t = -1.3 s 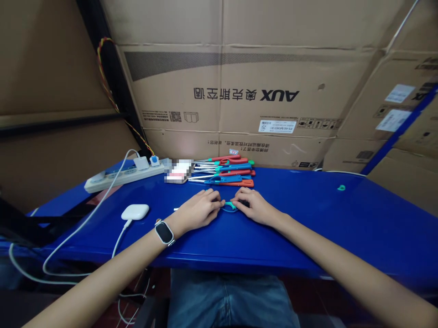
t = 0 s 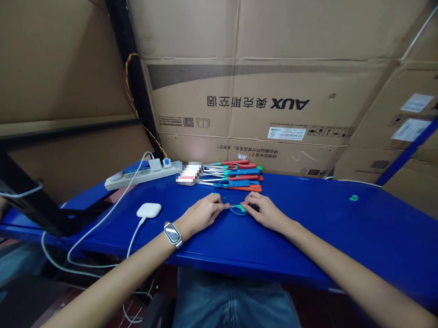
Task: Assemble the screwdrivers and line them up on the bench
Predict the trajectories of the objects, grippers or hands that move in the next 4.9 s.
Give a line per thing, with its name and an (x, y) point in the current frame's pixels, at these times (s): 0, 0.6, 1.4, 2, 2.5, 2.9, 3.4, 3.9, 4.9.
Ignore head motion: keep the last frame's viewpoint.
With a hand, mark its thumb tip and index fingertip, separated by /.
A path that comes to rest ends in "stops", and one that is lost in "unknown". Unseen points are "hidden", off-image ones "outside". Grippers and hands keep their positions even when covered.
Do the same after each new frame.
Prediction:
blue plastic handle cover: (237, 183) (237, 183) (237, 183) (235, 182) (239, 175) (239, 194) (237, 201) stops
left hand: (225, 209)/(231, 209) (232, 210)/(236, 204) (221, 208)/(234, 206) (215, 204)/(229, 197) (213, 187)/(223, 182) (235, 200)/(237, 189) (210, 195)/(223, 188) (213, 197)/(224, 194) (238, 212)/(232, 203)
right hand: (243, 205)/(242, 210) (244, 205)/(243, 210) (242, 206)/(241, 207) (233, 185)/(232, 184) (246, 181)/(238, 177) (247, 196)/(243, 189) (244, 206)/(242, 200) (241, 209)/(238, 202) (242, 210)/(239, 201)

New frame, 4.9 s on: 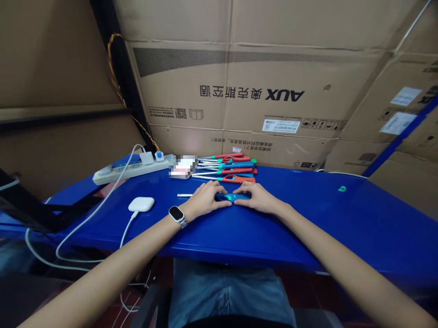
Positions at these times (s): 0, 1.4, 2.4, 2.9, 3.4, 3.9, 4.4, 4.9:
blue long-neck lighter body with metal tube: (227, 198) (212, 181) (203, 182) (203, 184) (205, 186) stops
blue plastic handle cover: (233, 197) (211, 186) (199, 184) hidden hidden hidden hidden hidden
small green collar cap: (255, 171) (255, 171) (249, 168) (251, 171) (246, 175) stops
left hand: (231, 204)/(226, 196) (215, 165)/(215, 172) (212, 178)/(214, 177) (216, 184)/(217, 183) (217, 185)/(216, 185) (218, 188)/(218, 182) (217, 187)/(218, 184) (219, 188)/(220, 185)
right hand: (235, 202)/(232, 194) (210, 196)/(218, 193) (249, 166)/(248, 169) (252, 166)/(251, 169) (247, 170)/(249, 175) (246, 172)/(248, 178) (245, 171)/(249, 178) (241, 174)/(245, 178)

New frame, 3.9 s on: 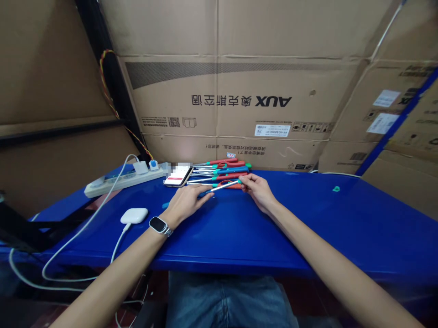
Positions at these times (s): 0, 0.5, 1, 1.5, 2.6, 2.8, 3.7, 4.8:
blue long-neck lighter body with metal tube: (198, 194) (200, 194) (200, 196) (211, 196) (219, 189) (222, 183) (216, 206) (216, 206)
blue plastic handle cover: hidden hidden hidden (206, 198) (221, 200) (227, 190) (225, 205) (222, 206)
small green collar cap: (240, 181) (241, 182) (240, 181) (223, 192) (218, 170) (211, 168) hidden (199, 208)
thin screwdriver with translucent purple-red handle: (262, 207) (262, 207) (262, 207) (262, 207) (262, 207) (263, 207) (265, 210) (218, 175)
left hand: (213, 194)/(214, 188) (212, 194)/(214, 190) (215, 195)/(216, 191) (217, 200)/(219, 174) (218, 165)/(225, 172) (211, 169)/(210, 183) (229, 197)/(222, 203) (209, 179)/(207, 186)
right hand: (240, 177)/(243, 183) (239, 177)/(243, 183) (235, 180)/(239, 184) (218, 192)/(225, 194) (218, 196)/(215, 198) (228, 183)/(227, 195) (248, 192)/(245, 191) (218, 178)/(221, 176)

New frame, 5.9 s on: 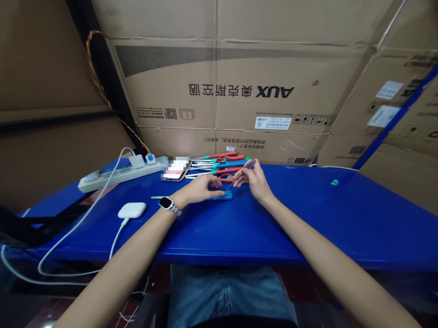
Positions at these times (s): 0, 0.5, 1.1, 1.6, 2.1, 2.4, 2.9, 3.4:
left hand: (226, 195)/(222, 190) (227, 189)/(228, 192) (226, 189)/(227, 192) (226, 189)/(226, 192) (232, 192)/(231, 194) (232, 201)/(232, 193) (232, 200)/(231, 194) (228, 197)/(231, 187)
right hand: (242, 169)/(248, 167) (243, 167)/(249, 166) (243, 166)/(249, 166) (242, 165)/(249, 166) (239, 165)/(246, 167) (238, 168)/(242, 167) (234, 171)/(238, 171) (230, 175)/(234, 175)

